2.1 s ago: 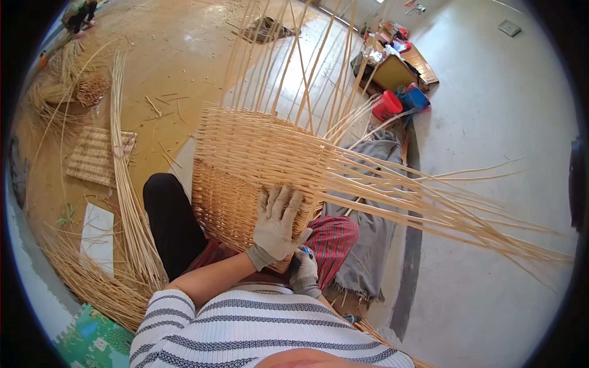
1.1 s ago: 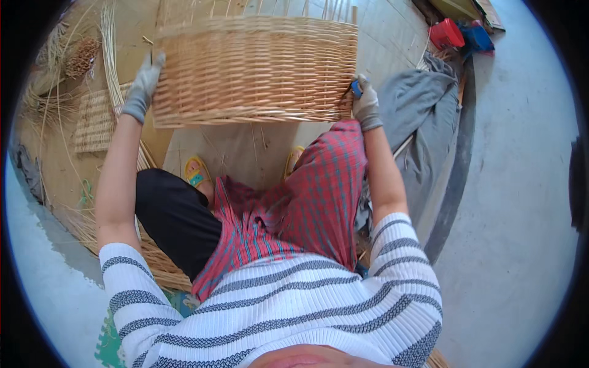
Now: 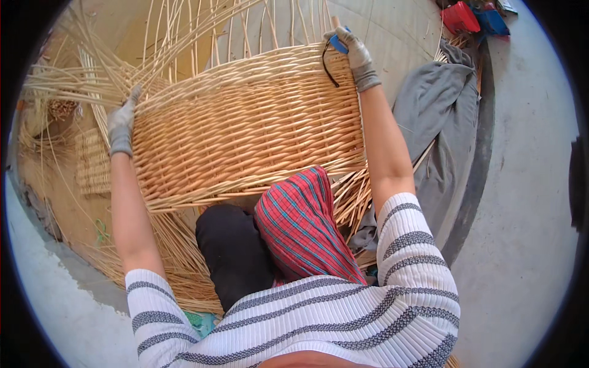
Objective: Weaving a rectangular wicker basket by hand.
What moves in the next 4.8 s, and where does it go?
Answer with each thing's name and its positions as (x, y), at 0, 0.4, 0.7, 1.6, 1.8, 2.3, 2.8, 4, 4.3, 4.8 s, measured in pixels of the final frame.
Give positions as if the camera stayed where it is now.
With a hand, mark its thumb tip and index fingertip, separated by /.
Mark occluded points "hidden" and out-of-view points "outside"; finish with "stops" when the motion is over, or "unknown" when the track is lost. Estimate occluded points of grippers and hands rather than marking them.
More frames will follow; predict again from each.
rectangular wicker basket: (247, 127) (248, 123) (252, 124) (238, 113) (237, 109) (239, 112) (236, 108) (264, 132) stops
blue tape measure: (339, 43) (341, 49) (342, 50) (343, 45) (345, 43) (344, 52) (343, 55) (344, 240) (340, 279) (340, 279)
long wicker strand: hidden hidden hidden hidden hidden hidden hidden (379, 48) (379, 48) (310, 48)
left hand: (140, 89)/(125, 109) (135, 97)/(130, 119) (131, 103)/(127, 134) (141, 147)/(130, 137) (147, 140)/(137, 135) (143, 154)/(137, 144) (147, 146)/(140, 139) (168, 189)/(145, 172) (163, 188)/(143, 169) (168, 185)/(148, 162)
right hand: (338, 30)/(326, 35) (343, 37)/(330, 45) (340, 42)/(329, 50) (326, 34)/(334, 26) (328, 31)/(337, 26) (323, 43)/(335, 35) (328, 43)/(339, 37) (329, 248)/(332, 236) (297, 166)/(301, 131) (173, 121)/(166, 118)

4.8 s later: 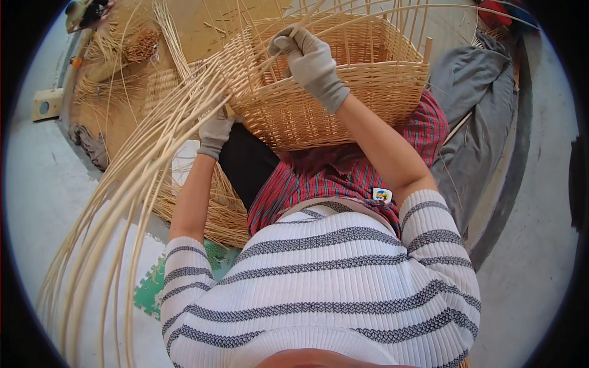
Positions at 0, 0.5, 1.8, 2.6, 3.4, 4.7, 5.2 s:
rectangular wicker basket: (324, 85) (325, 81) (333, 75) (331, 76) (330, 79) (328, 83) (323, 79)
long wicker strand: (359, 17) (390, 76) (399, 87) (374, 46) (314, 6) (462, 72) (398, 13)
left hand: (240, 118)/(226, 98) (251, 109)/(233, 93) (267, 84)/(261, 84) (274, 76)/(261, 87) (304, 59)/(303, 76) (357, 62)/(347, 67) (393, 57)/(387, 62)
right hand: (281, 40)/(276, 38) (330, 71)/(330, 76) (309, 89)/(309, 85) (355, 57)/(353, 52) outside (442, 72)/(444, 65) (427, 27)/(430, 25)

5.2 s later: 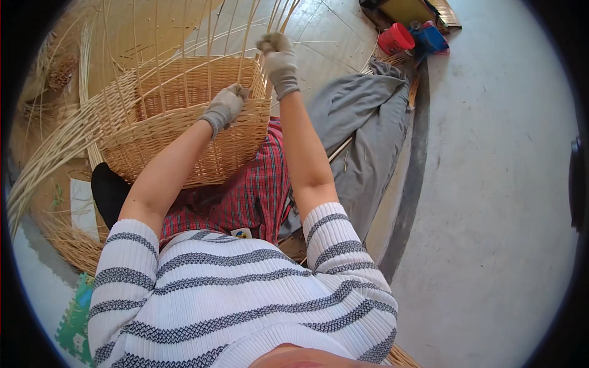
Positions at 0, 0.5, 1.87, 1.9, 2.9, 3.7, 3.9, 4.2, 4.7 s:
long wicker strand: (267, 48) (339, 86) (225, 99) (225, 93) (60, 183) hidden hidden hidden hidden
long wicker strand: hidden hidden hidden hidden hidden (161, 66) (183, 56) (208, 57) (65, 90)
left hand: (248, 94)/(242, 99) (263, 115)/(268, 101) (210, 76)/(211, 75) (216, 71)/(215, 71) (82, 150)/(84, 155) (63, 132)/(59, 116) (106, 135)/(95, 129) (124, 132)/(119, 126) (119, 126)/(114, 120)
right hand: (285, 58)/(289, 56) (311, 82)/(296, 82) (248, 104)/(262, 93) (246, 105)/(261, 93) (120, 178)/(113, 165) (176, 85)/(165, 94) (171, 103)/(172, 100) (174, 102)/(175, 99) (96, 71)/(99, 66)

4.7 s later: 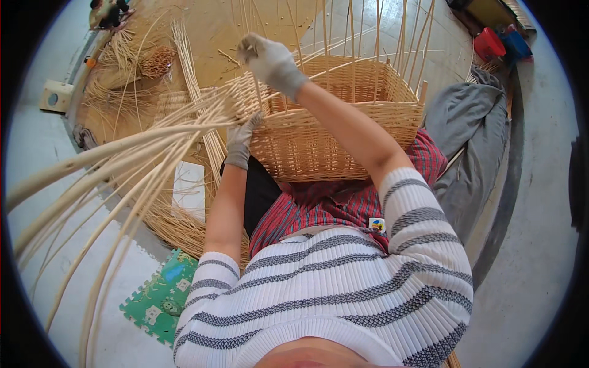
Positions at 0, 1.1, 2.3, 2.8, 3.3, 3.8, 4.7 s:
long wicker strand: (253, 60) (311, 56) (386, 81) (443, 119) (451, 116) (470, 109) (470, 109)
long wicker strand: hidden hidden hidden hidden hidden (158, 178) (393, 70)
left hand: (258, 115)/(248, 108) (294, 98)/(294, 105) (335, 91)/(328, 102) (356, 75)/(346, 65) (382, 96)/(377, 98) (234, 139)/(217, 134) (265, 109)/(265, 95)
right hand: (241, 55)/(241, 51) (306, 49)/(303, 33) (373, 60)/(383, 43) (424, 108)/(433, 106) (425, 111)/(427, 103) (214, 193)/(206, 147) (334, 84)/(343, 81)

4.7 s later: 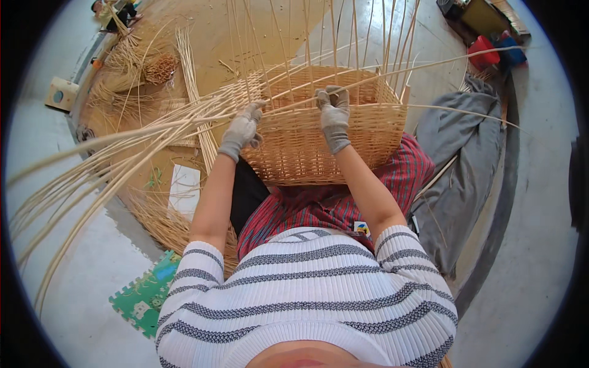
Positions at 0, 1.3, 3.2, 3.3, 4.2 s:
long wicker strand: (377, 77) (411, 110) (442, 113) (450, 112) (355, 107)
left hand: (256, 115)/(256, 102) (301, 102)/(292, 103) (370, 81)/(359, 76) (385, 104)/(380, 103) (399, 112)/(398, 95)
right hand: (321, 91)/(329, 89) (351, 107)/(357, 104) (442, 111)/(440, 108) (445, 112)/(444, 104) (388, 105)/(387, 88)

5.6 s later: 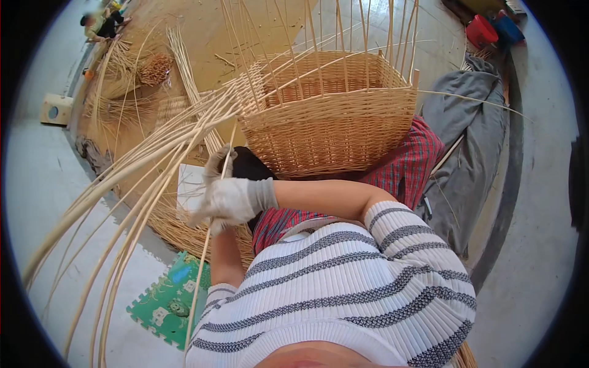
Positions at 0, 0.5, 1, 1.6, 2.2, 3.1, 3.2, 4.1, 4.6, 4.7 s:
long wicker strand: (210, 230) (348, 55) (388, 60) (249, 48) (248, 64) (380, 66) (383, 67) (402, 74) (456, 103) (398, 88)
left hand: (232, 153)/(224, 141) (191, 112)/(189, 97) (260, 115)/(243, 106) (256, 109)/(246, 105) (247, 122)/(241, 118) (298, 97)/(290, 99) (295, 92)/(283, 90) (339, 83)/(326, 86) (364, 78)/(358, 79) (373, 84)/(368, 92)
right hand: (221, 228)/(205, 218) (334, 65)/(323, 79) (323, 85)/(322, 83) (235, 46)/(235, 33) (257, 36)/(251, 25) (360, 82)/(358, 75) (361, 86)/(356, 82) (394, 80)/(391, 70) (429, 95)/(432, 93) (418, 76)/(423, 71)

